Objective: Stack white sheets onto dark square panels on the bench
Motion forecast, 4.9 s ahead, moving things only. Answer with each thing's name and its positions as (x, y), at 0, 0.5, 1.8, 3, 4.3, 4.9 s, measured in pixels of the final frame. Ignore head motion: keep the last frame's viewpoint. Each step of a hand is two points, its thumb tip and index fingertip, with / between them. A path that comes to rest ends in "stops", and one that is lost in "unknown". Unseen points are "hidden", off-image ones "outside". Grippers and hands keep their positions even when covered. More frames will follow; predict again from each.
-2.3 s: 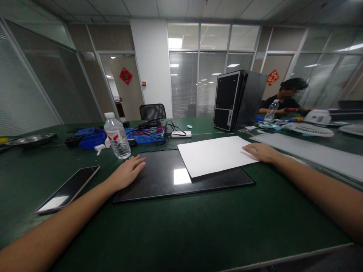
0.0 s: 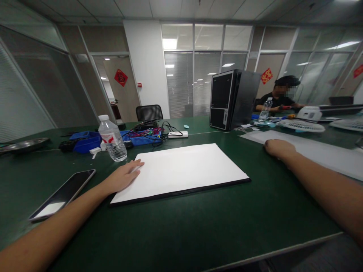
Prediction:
translucent white film sheet: (302, 152) (266, 150) (207, 156) (192, 169) (180, 170) (180, 170)
translucent white film sheet: hidden (309, 150) (309, 150) (309, 150) (305, 152) (300, 153)
right hand: (263, 149)/(268, 146) (237, 149)/(239, 148) (232, 151)/(230, 149) (220, 159)/(213, 154) (261, 145)/(264, 142) (256, 147)/(258, 143)

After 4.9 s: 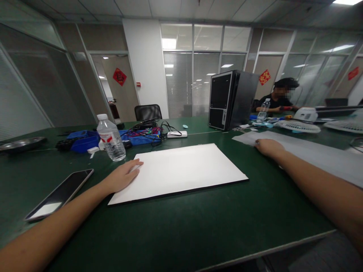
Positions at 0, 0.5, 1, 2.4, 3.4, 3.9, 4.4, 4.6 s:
translucent white film sheet: (296, 153) (252, 151) (224, 143) (183, 159) (179, 171) stops
translucent white film sheet: hidden (308, 150) (308, 150) (308, 150) (308, 150) (305, 152) (301, 152) (298, 153)
right hand: (254, 147)/(256, 144) (230, 151)/(225, 146) (238, 145)/(237, 141) (231, 145)/(225, 144) (261, 148)/(268, 144) (259, 146)/(263, 142) (259, 147)/(264, 144) (256, 148)/(260, 144)

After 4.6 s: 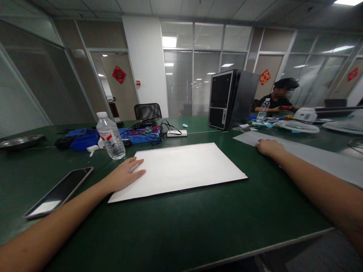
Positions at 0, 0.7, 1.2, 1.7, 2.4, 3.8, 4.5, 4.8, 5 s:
translucent white film sheet: (297, 153) (247, 141) (223, 147) (188, 153) (189, 154) (188, 158) (181, 159) (181, 165) (180, 169)
right hand: (255, 147)/(259, 144) (236, 140)/(233, 134) (241, 143)/(243, 138) (226, 149)/(223, 150) (229, 148)/(226, 150) (228, 151)/(228, 155) (227, 151)/(224, 151) stops

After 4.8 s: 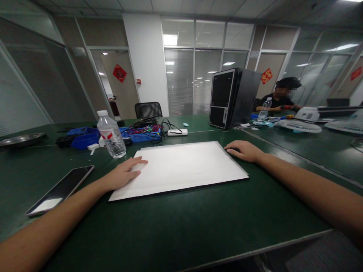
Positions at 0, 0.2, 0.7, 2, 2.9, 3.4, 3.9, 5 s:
dark rectangular screen panel: hidden hidden hidden hidden (182, 167) (181, 167) (187, 159) (183, 152)
opaque white sheet: (179, 168) (179, 168) (179, 168) (179, 168) (181, 161) (180, 163) (187, 154) (183, 146)
translucent white film sheet: (182, 164) (181, 168) (179, 167) (179, 167) (181, 160) (180, 162) (187, 153) (183, 145)
left hand: (139, 171)/(145, 163) (137, 172)/(145, 163) (140, 169)/(141, 162) (138, 164)/(134, 158) (137, 164)/(135, 159) (136, 164)/(133, 158) (141, 166)/(141, 156) (137, 161)/(142, 156)
right hand: (228, 151)/(224, 151) (228, 152)/(224, 151) (228, 152)/(223, 151) (224, 149)/(221, 151) (223, 148)/(219, 134) unknown

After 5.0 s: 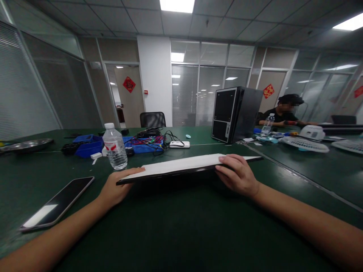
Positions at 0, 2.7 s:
dark rectangular screen panel: (184, 170) (249, 186)
opaque white sheet: (184, 164) (311, 180)
translucent white film sheet: (184, 163) (321, 181)
right hand: (222, 173)/(216, 171) (317, 221)/(288, 199)

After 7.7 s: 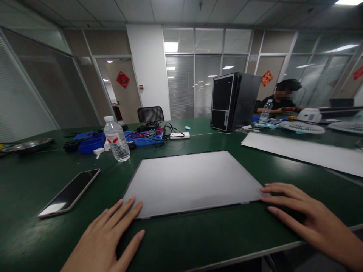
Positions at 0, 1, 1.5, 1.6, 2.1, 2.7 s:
left hand: (135, 234)/(140, 205) (129, 232)/(132, 208) (131, 235)/(134, 211) (132, 235)/(135, 211) (129, 237)/(129, 220) (132, 236)/(131, 225)
right hand: (272, 210)/(258, 196) (272, 210)/(266, 206) (271, 210)/(262, 201) (271, 209)/(260, 199) stops

